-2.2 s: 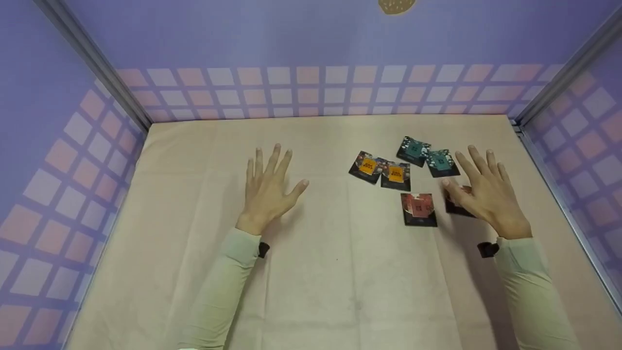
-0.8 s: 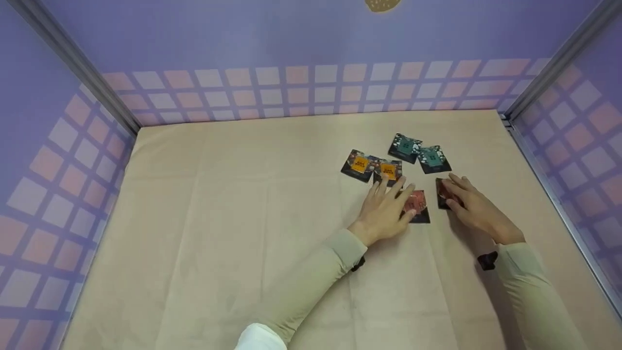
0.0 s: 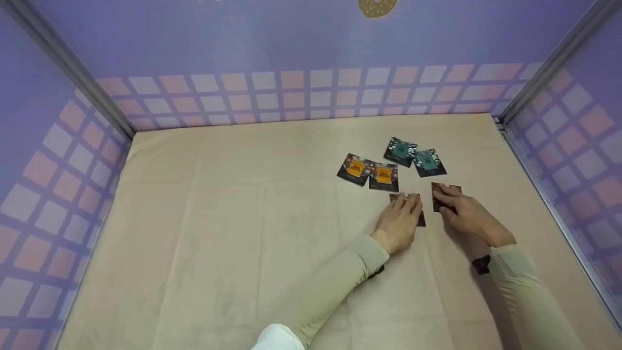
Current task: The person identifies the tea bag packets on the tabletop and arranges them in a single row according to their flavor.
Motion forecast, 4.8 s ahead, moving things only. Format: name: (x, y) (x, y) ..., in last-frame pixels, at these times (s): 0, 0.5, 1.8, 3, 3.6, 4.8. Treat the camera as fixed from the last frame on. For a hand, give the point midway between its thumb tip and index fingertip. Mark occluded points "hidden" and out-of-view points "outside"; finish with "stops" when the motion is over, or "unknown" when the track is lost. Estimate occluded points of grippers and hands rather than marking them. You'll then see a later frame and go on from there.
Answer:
red tea bag packet: (407, 210) (404, 214) (344, 226) (267, 227) (238, 230) (236, 228)
red tea bag packet: (448, 198) (447, 198) (447, 199) (448, 198) (447, 198) (433, 209)
left hand: (414, 211) (410, 217) (349, 224) (275, 223) (245, 225) (242, 224)
right hand: (434, 196) (433, 196) (432, 197) (433, 197) (432, 197) (420, 207)

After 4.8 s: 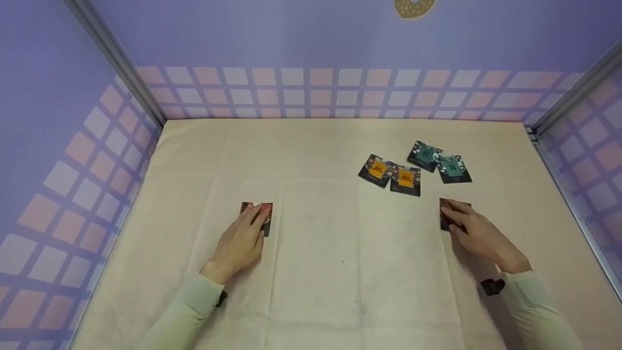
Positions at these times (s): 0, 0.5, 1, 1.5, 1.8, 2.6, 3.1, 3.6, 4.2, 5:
red tea bag packet: (456, 216) (434, 222) (407, 219) (379, 218) (364, 219) (321, 221) (303, 220) (291, 220) stops
right hand: (442, 213) (423, 219) (396, 218) (367, 215) (352, 217) (312, 222) (293, 220) (279, 220) (275, 217) (295, 199)

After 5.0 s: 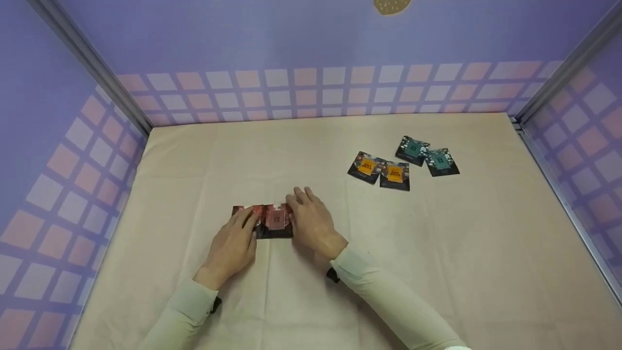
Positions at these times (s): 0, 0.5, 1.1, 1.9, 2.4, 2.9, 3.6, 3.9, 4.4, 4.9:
orange tea bag packet: (366, 167) (366, 167) (366, 167) (363, 170) (353, 183) (346, 191) (333, 206) (326, 211) (312, 217) (307, 220)
right hand: (286, 201) (322, 175) (349, 164) (351, 168) (342, 181) (334, 192) (323, 206) (316, 212) (304, 219) (298, 223)

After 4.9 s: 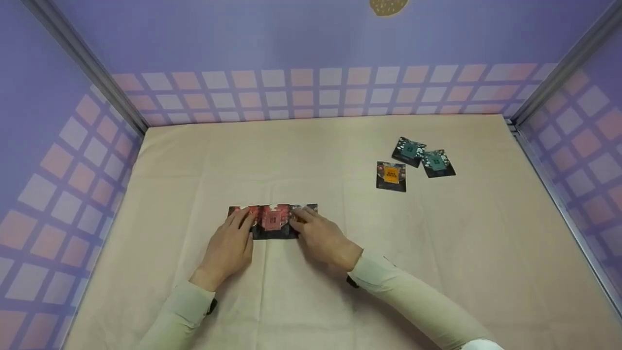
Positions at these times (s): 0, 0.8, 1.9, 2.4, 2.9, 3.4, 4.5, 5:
orange tea bag packet: (391, 176) (391, 176) (391, 176) (391, 177) (391, 176) (388, 180) (377, 192) (368, 198)
right hand: (294, 223) (302, 211) (365, 179) (377, 173) (379, 172) (376, 174) (363, 187) (357, 194)

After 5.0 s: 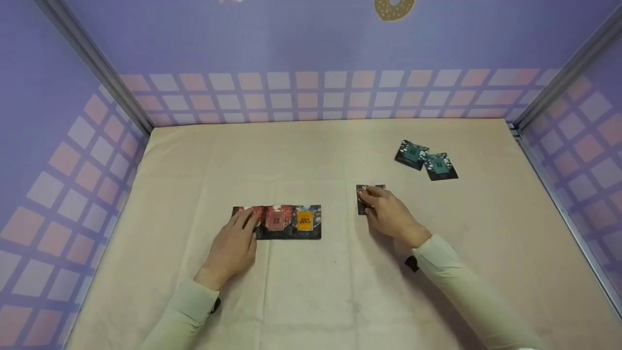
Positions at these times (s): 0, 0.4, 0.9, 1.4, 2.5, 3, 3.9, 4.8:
orange tea bag packet: (371, 200) (365, 204) (358, 210) (351, 216) (337, 221) stops
right hand: (360, 196) (354, 200) (346, 206) (338, 213) (325, 219) (322, 219) (329, 210) (366, 167)

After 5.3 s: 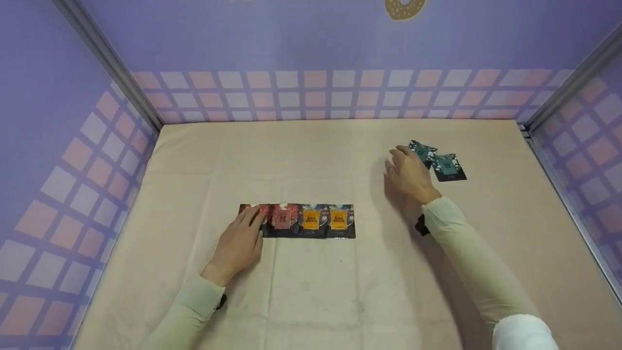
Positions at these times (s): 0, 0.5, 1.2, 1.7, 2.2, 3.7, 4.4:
teal tea bag packet: (420, 155) (420, 155) (420, 155) (418, 160) (416, 167) (405, 190) (389, 206)
right hand: (386, 153) (410, 147) (409, 153) (407, 158) (406, 166) (395, 190) (379, 209)

